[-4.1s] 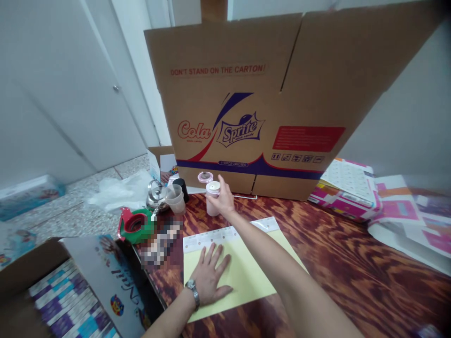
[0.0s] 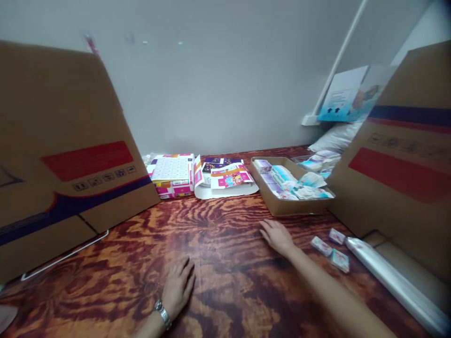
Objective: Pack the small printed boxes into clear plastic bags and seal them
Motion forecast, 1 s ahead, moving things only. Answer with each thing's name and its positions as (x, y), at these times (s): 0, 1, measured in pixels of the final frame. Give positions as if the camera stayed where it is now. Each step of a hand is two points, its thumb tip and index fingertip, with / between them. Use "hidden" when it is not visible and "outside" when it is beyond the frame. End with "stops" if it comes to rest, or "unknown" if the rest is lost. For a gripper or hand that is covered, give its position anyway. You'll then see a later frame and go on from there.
left hand: (193, 276)/(196, 263) (202, 271)/(207, 258)
right hand: (263, 229)/(261, 221) (215, 257)/(208, 250)

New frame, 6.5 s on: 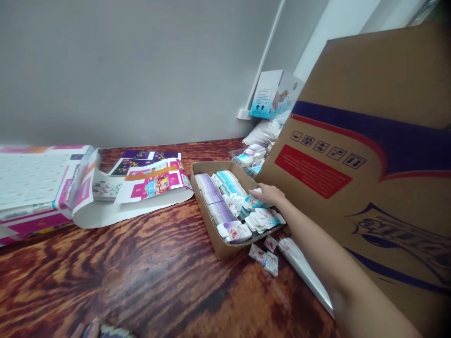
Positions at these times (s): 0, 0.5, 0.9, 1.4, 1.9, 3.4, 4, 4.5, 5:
stack of flat blue and white printed boxes: (256, 199) (252, 201) (249, 192) (191, 297) (175, 293) (170, 315) outside outside outside
small bunch of flat blue and white boxes: hidden hidden hidden (236, 212) (236, 212) (231, 187) outside hidden hidden
right hand: (250, 190)/(257, 185) (248, 196)/(251, 192) (246, 183)/(247, 182) (180, 257)/(179, 250) (199, 294)/(192, 299) (231, 192)/(229, 175) (201, 316)/(197, 277) outside/(190, 296) outside/(197, 299)

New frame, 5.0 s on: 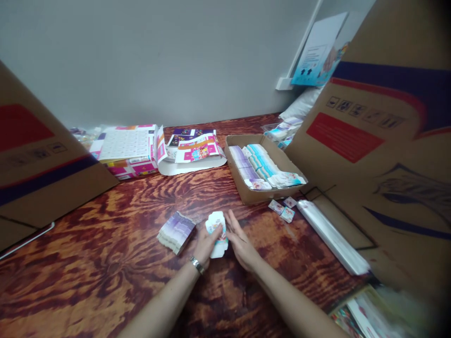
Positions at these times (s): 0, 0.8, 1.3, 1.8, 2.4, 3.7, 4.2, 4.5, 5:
stack of flat blue and white printed boxes: (217, 234) (222, 236) hidden hidden (210, 234) (223, 243) (219, 245) (220, 248) (221, 244)
small bunch of flat blue and white boxes: (283, 179) (280, 180) (279, 181) (294, 162) (224, 240) hidden hidden hidden hidden
left hand: (221, 226)/(220, 221) (213, 243)/(219, 223) unknown
right hand: (224, 231)/(228, 210) (289, 184)/(277, 174) (289, 186)/(280, 180) (297, 171)/(295, 167) (223, 236)/(228, 223) (227, 259)/(218, 226) (224, 258)/(224, 221) (227, 268)/(220, 227) (225, 263)/(222, 222)

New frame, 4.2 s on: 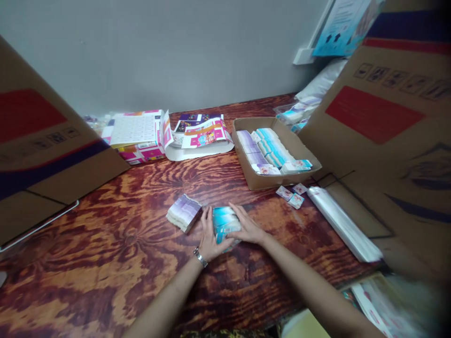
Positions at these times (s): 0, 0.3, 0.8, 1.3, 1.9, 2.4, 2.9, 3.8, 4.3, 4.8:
stack of flat blue and white printed boxes: (225, 224) (226, 228) (227, 224) (223, 219) (226, 220) (225, 219) (229, 219) (228, 220) (231, 220) (234, 219)
left hand: (232, 237)/(212, 208) (227, 244)/(213, 210) (226, 237)/(215, 209) (221, 234)/(213, 207) (225, 239)/(215, 207) (227, 239)/(216, 207) (229, 237)/(221, 209) (227, 233)/(224, 211) (233, 231)/(229, 207) (233, 230)/(228, 215)
right hand: (229, 237)/(230, 203) (232, 245)/(227, 208) (230, 241)/(229, 204) (226, 213)/(228, 199) (231, 234)/(228, 216) (233, 235)/(226, 234) (240, 213)/(240, 199) (231, 237)/(227, 205) (233, 230)/(224, 205) (310, 233)/(309, 232)

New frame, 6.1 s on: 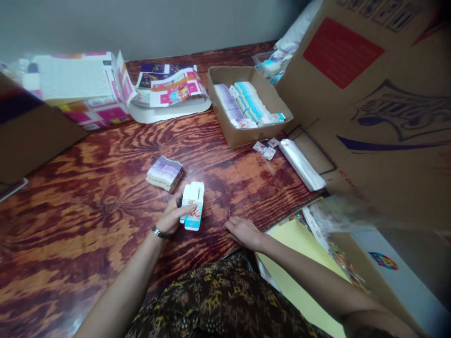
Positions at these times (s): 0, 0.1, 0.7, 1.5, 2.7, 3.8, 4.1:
stack of flat blue and white printed boxes: (192, 206) (192, 209) (202, 239) (194, 236) (193, 237) (197, 223) (195, 224)
left hand: (197, 207)/(195, 194) (196, 210)/(195, 199) (193, 243)/(206, 222) (182, 244)/(198, 221) (190, 240)/(196, 221) (199, 229)/(194, 213) (197, 230)/(189, 212)
right hand: (227, 235)/(227, 230) (228, 232)/(227, 230) (221, 211)/(214, 210) (216, 208)/(211, 212) (201, 217)/(201, 203) (205, 208)/(204, 206) (203, 209)/(203, 206)

